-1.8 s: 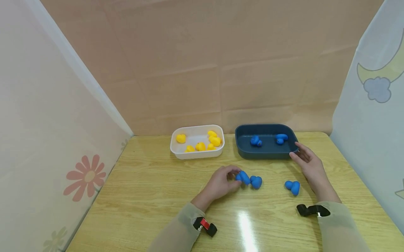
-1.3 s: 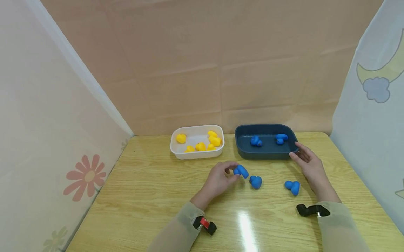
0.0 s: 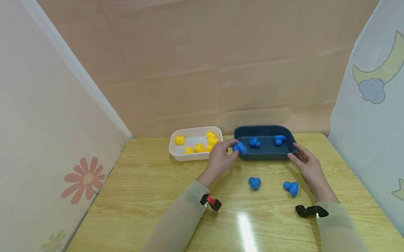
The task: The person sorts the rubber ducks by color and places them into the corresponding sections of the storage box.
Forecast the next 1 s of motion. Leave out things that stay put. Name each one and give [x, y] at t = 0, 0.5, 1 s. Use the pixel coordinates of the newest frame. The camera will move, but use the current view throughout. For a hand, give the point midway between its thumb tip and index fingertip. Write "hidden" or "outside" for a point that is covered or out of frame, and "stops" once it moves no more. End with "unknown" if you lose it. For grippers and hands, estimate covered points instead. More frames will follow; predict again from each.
blue rubber duck: [240, 148] [243, 143] [246, 142]
left hand: [243, 148] [246, 142] [248, 141]

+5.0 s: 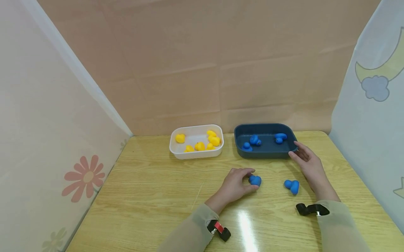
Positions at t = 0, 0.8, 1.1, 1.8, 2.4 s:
blue rubber duck: [255, 181] [253, 175] [250, 171] [246, 161] [246, 148]
left hand: [262, 181] [258, 176] [255, 172] [250, 159] [250, 147]

